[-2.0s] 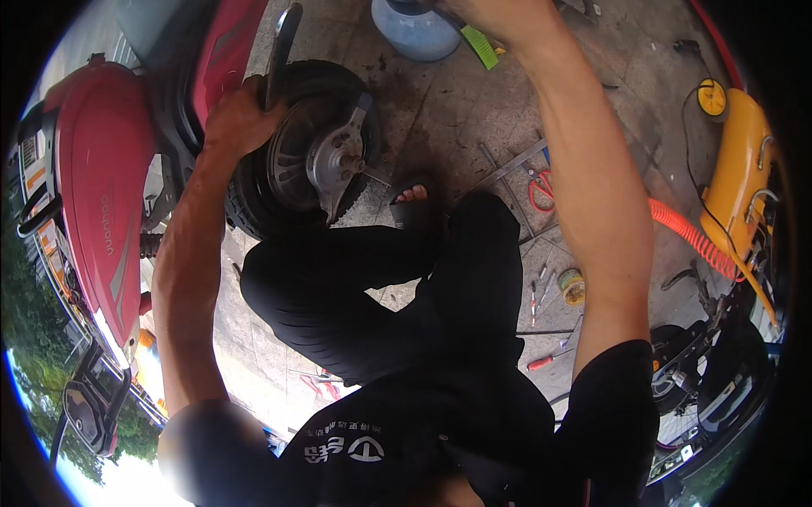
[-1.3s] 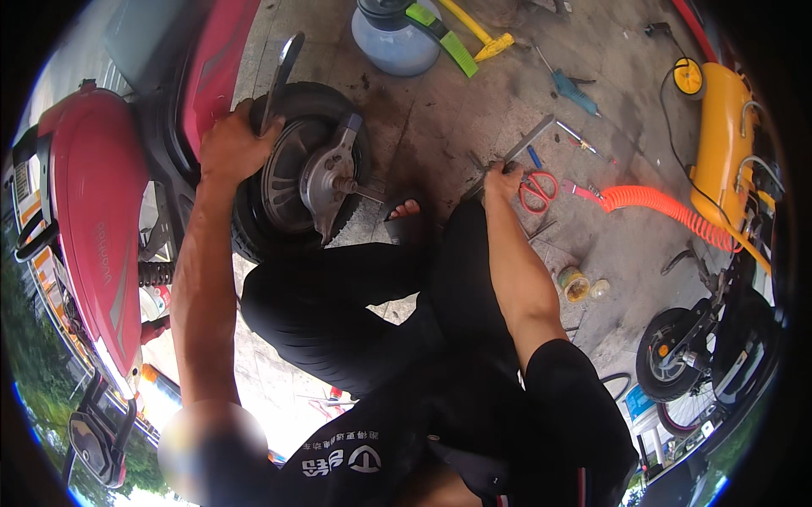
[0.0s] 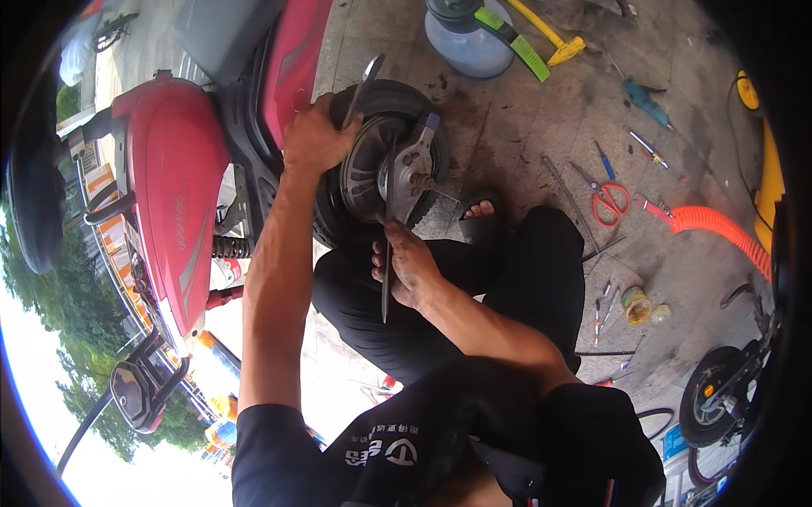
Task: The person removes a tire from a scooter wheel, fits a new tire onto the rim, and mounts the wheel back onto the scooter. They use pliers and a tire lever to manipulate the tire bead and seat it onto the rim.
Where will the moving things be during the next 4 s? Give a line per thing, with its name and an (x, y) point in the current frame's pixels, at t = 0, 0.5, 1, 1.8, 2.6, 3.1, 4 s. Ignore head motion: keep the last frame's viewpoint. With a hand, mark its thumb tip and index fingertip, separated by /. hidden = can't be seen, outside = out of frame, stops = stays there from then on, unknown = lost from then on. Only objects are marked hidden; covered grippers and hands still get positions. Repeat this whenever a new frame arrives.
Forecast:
long shiny chrome tire lever: (360, 93) (382, 121) (385, 133) (374, 104) (377, 122) (400, 112) (387, 91)
flat dark steel tire lever: (388, 222) (349, 194) (347, 188) (365, 184) (422, 188) (395, 193) (375, 192)
right hand: (387, 220)/(376, 218) (356, 175)/(343, 184) (363, 174)/(347, 190) (355, 180)/(345, 190) (416, 217)/(413, 228) (388, 238)/(393, 242) (359, 243)/(367, 250)

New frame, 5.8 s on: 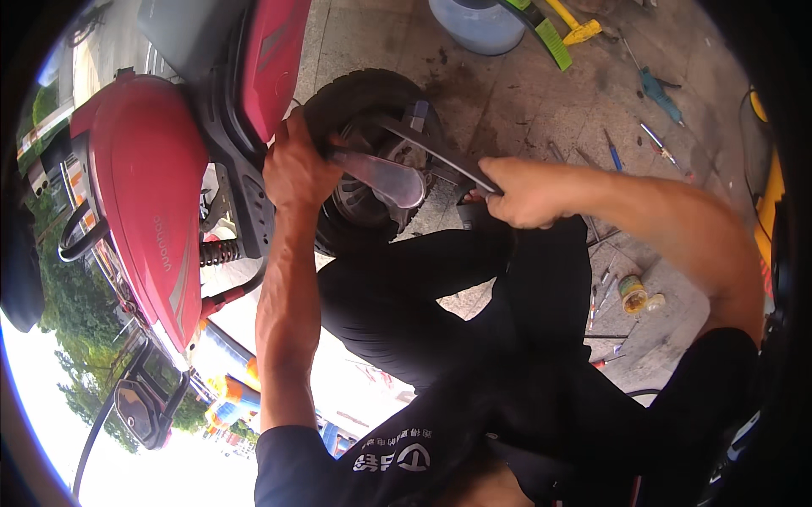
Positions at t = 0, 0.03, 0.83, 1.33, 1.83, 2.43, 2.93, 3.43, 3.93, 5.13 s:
long shiny chrome tire lever: (374, 172) (374, 174) (369, 127) (381, 114) (373, 120) (305, 138) (303, 135) (304, 132) (291, 123) (371, 71)
flat dark steel tire lever: (450, 158) (445, 164) (378, 196) (362, 186) (379, 193) (435, 105) (435, 98) (448, 96) (448, 96) (456, 92)
left hand: (332, 136)/(301, 113) (332, 136)/(301, 112) (330, 128)/(297, 92) (335, 127)/(294, 95) (331, 127)/(296, 96) (337, 127)/(309, 104) (345, 116)/(315, 88) (349, 137)/(315, 86) (330, 153)/(288, 119) (363, 228)/(329, 210)
right hand: (496, 196)/(496, 187) (488, 206)/(487, 195) (379, 238)/(382, 243) (362, 205)/(361, 228) (378, 225)/(376, 226) (481, 111)/(447, 99) (484, 95)/(454, 84) (495, 98)/(470, 75) (503, 101)/(475, 95) (534, 103)/(511, 77)

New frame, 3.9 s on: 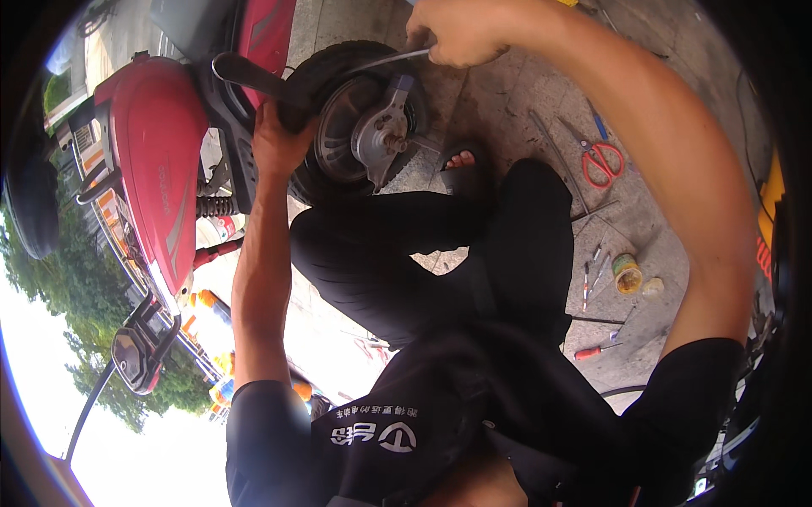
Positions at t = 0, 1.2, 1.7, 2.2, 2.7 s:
long shiny chrome tire lever: (260, 81) (320, 39) (320, 39) (320, 39) (319, 64)
flat dark steel tire lever: (400, 57) (414, 56) (429, 50) (441, 57) (459, 54)
scooter wheel with black tire: (355, 124) (351, 127) (332, 131) stops
left hand: (315, 119)/(279, 91) (349, 191)/(320, 176) (334, 195)/(294, 193) (408, 85)/(413, 72) (459, 36)/(475, 39)
right hand: (447, 56)/(428, 56) (476, 55)/(459, 37) (496, 56)/(469, 37) (506, 71)/(479, 47) (342, 58)/(311, 48)

